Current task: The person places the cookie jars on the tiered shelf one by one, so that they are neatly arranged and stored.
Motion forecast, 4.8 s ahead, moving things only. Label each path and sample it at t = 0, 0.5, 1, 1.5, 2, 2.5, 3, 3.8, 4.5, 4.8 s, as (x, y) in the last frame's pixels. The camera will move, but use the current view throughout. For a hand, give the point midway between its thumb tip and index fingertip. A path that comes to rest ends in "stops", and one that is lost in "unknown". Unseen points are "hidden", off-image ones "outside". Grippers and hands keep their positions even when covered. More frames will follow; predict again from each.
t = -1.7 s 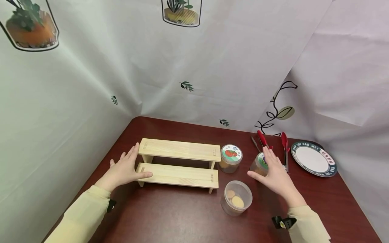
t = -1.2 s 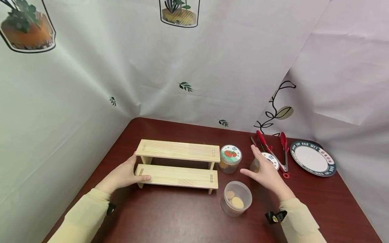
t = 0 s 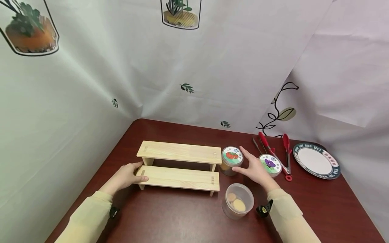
cookie jar with orange fruit lid: (231, 161) (231, 160) (232, 160) (233, 159) (241, 155) (236, 152) (233, 150) (206, 145) (172, 141) (165, 140)
right hand: (234, 159) (234, 159) (234, 158) (236, 158) (245, 153) (240, 149) (238, 147) (209, 143) (171, 138) (164, 136)

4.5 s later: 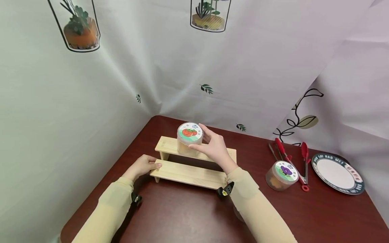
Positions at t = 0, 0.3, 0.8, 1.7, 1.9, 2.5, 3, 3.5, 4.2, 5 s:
right hand: (191, 135) (184, 132) (184, 134) (213, 135) (226, 136) (265, 142) (279, 151) (290, 163) (288, 173) (282, 168)

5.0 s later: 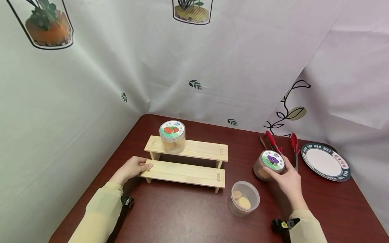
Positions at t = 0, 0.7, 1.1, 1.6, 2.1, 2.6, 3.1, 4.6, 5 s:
cookie jar with purple flower lid: (269, 165) (260, 155) (245, 149) (228, 145) (212, 141) (205, 141) stops
right hand: (274, 161) (264, 151) (248, 145) (231, 139) (213, 136) (205, 135) (206, 136) (235, 154) (241, 164)

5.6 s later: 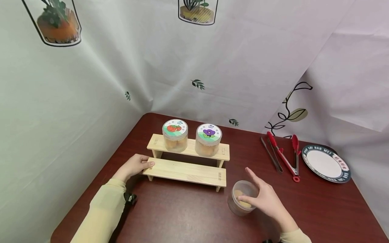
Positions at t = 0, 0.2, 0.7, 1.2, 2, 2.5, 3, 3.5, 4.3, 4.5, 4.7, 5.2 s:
clear cookie jar without label: (243, 198) (243, 198) (244, 199) (244, 197) (244, 193) (243, 189) (243, 185) (235, 181) (218, 175) (212, 173) (204, 172) (193, 170)
right hand: (241, 183) (242, 189) (245, 195) (243, 195) (244, 192) (243, 187) (243, 183) (232, 179) (214, 172) (207, 171) (200, 170) (188, 168)

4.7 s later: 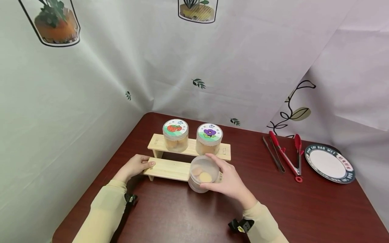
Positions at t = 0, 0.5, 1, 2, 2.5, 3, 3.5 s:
clear cookie jar without label: (203, 173) (192, 171) (185, 169) (177, 168) stops
right hand: (200, 170) (189, 168) (180, 165) (172, 164) (174, 163) (175, 163) (179, 165)

